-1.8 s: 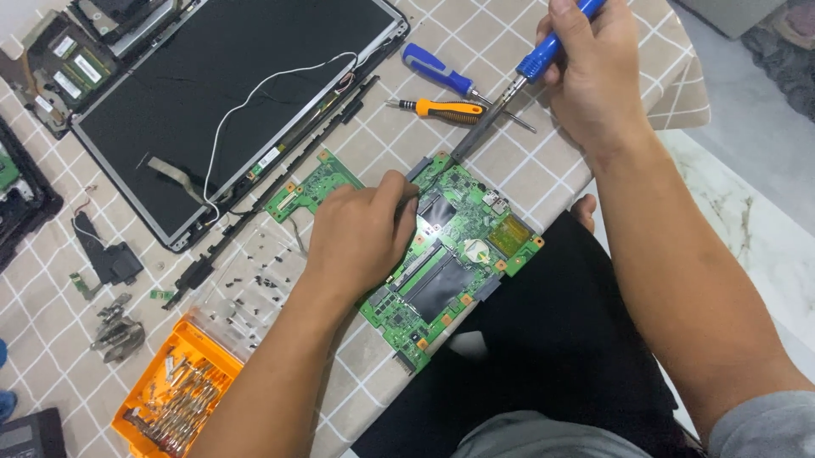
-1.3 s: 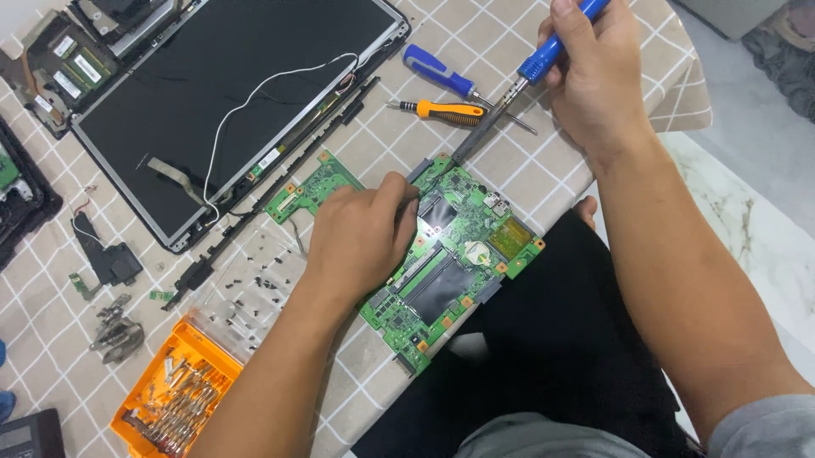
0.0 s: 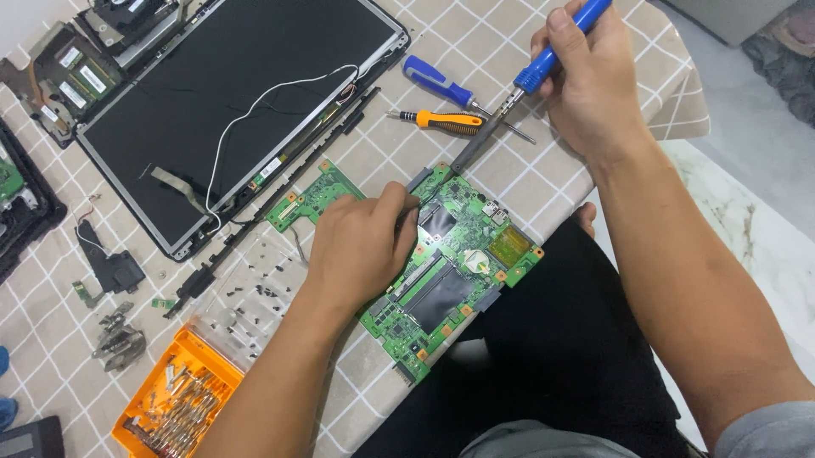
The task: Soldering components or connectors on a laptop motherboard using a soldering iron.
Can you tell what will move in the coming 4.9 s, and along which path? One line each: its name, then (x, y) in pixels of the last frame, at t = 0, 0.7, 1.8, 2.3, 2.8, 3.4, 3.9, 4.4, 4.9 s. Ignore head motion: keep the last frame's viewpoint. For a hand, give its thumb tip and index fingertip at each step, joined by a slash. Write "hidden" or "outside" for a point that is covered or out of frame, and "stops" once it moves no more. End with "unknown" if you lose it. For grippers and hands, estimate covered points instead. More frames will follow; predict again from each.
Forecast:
right hand: (557, 21)/(562, 22) (559, 20)/(561, 19) (552, 27)/(544, 12) (566, 17)/outside (566, 18)/outside (555, 19)/outside (564, 17)/outside (559, 17)/outside (551, 15)/outside

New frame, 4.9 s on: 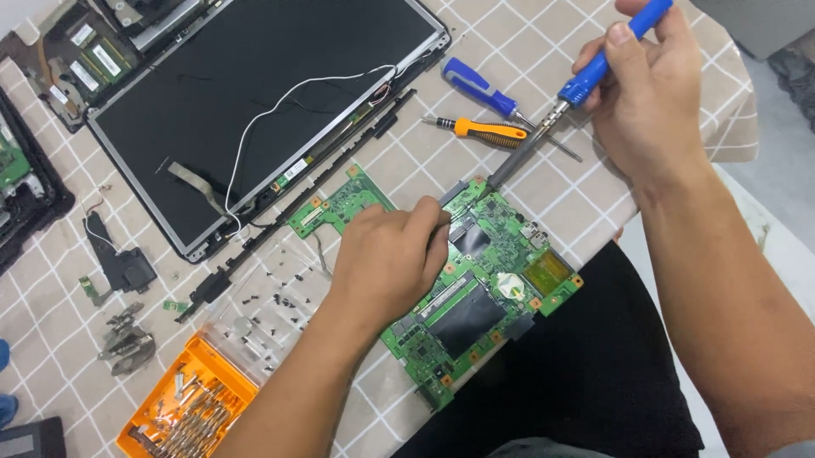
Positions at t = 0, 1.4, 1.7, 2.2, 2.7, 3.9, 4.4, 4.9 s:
right hand: (619, 32)/(624, 6) (612, 32)/(620, 11) (612, 29)/(614, 7) (615, 38)/(613, 23) (607, 41)/(590, 48) (610, 42)/(585, 60) (610, 42)/(584, 56) (603, 48)/(581, 59)

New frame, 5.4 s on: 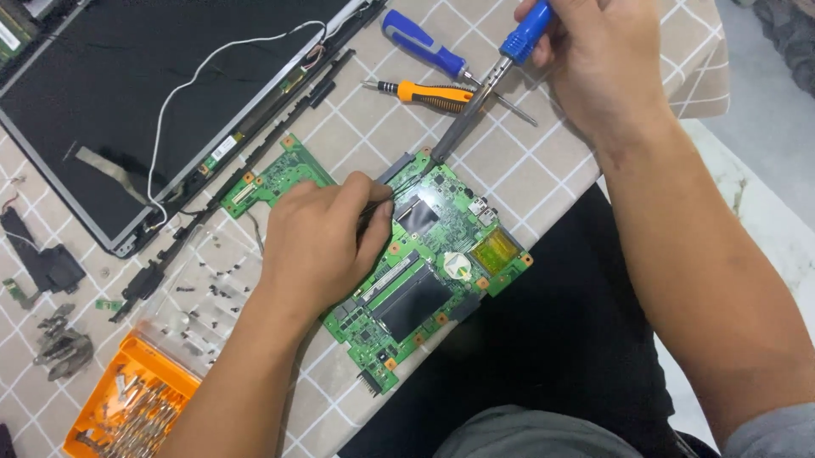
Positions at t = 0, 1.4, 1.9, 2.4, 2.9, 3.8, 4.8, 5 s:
blue-handled soldering iron: (508, 60) (508, 61) (506, 61) (508, 61) (508, 60) (511, 61) (535, 40) (551, 38)
left hand: (382, 203)/(376, 199) (384, 206)/(378, 202) (383, 205)/(378, 201) (383, 207)/(377, 202) (383, 206)/(377, 202) (383, 208)/(379, 206) (378, 193)/(374, 157) (392, 209)/(355, 203)

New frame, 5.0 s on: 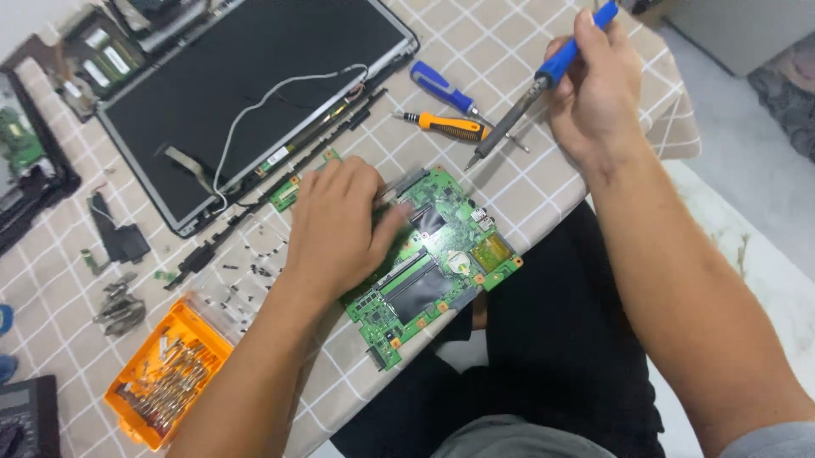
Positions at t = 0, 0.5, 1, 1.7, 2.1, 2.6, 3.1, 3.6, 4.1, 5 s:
blue-handled soldering iron: (541, 83) (545, 82) (543, 90) (526, 108) (516, 132) (540, 131) (556, 160) (572, 138) (570, 102) (548, 122)
green laptop motherboard: (407, 254) (412, 260) (409, 243) (357, 272) (363, 269) (334, 269) (365, 244) (357, 229) (355, 208) (355, 208)
metal tweezers: (397, 187) (418, 189) (311, 121) (253, 204) (300, 204) (327, 272) (367, 287) (346, 273) (379, 258) (446, 227)
left hand: (409, 205)/(379, 199) (443, 272)/(406, 213) (392, 204)/(331, 158) (308, 239)/(275, 234) (337, 237)/(302, 228) (321, 281)/(307, 282) (396, 329)/(353, 291) (380, 314)/(339, 283) (434, 241)/(423, 240) (431, 230)/(435, 225)
right hand: (592, 21)/(581, 23) (592, 22)/(599, 31) (595, 29)/(599, 44) (577, 57)/(571, 60) (548, 87)/(541, 101) (569, 75)/(550, 95) (580, 89)/(585, 90) (614, 61)/(606, 72) (614, 28)/(593, 64) (571, 46)/(591, 49)

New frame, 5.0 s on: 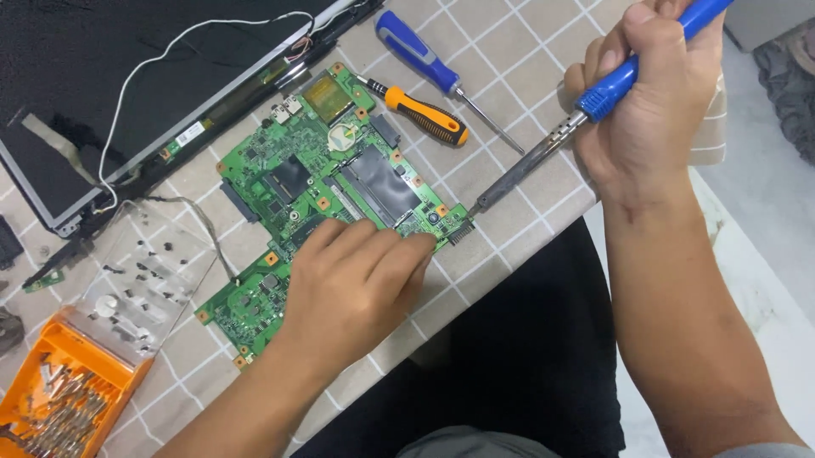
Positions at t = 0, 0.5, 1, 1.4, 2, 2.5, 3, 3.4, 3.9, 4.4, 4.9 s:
blue-handled soldering iron: (581, 117) (587, 113) (587, 113) (588, 113) (592, 113) (589, 113) (591, 112) (592, 109) (594, 106) (586, 119) (583, 119)
right hand: (634, 15)/(663, 24) (644, 8)/(656, 9) (658, 7)/(636, 33) (655, 11)/(637, 34) (659, 11)/(640, 31) (659, 9)/(636, 40) (659, 10)/(638, 36) (660, 8)/(642, 25) (670, 8)/(650, 20) (641, 14)/(652, 20) (638, 16)/(649, 23)

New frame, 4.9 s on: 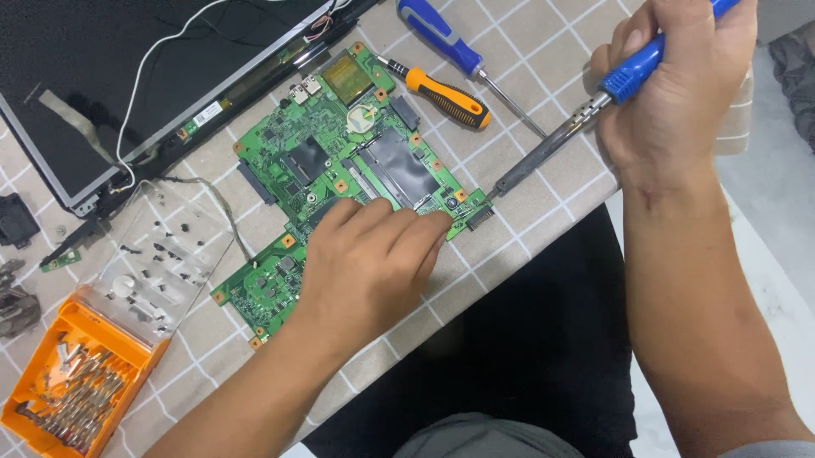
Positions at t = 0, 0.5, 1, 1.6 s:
blue-handled soldering iron: (607, 97) (597, 96) (600, 94) (637, 43)
metal tweezers: (455, 221) (454, 220) (458, 216) (426, 208)
left hand: (436, 225)/(438, 224) (435, 222)/(437, 221) (442, 221)/(442, 218) (408, 227)/(410, 202)

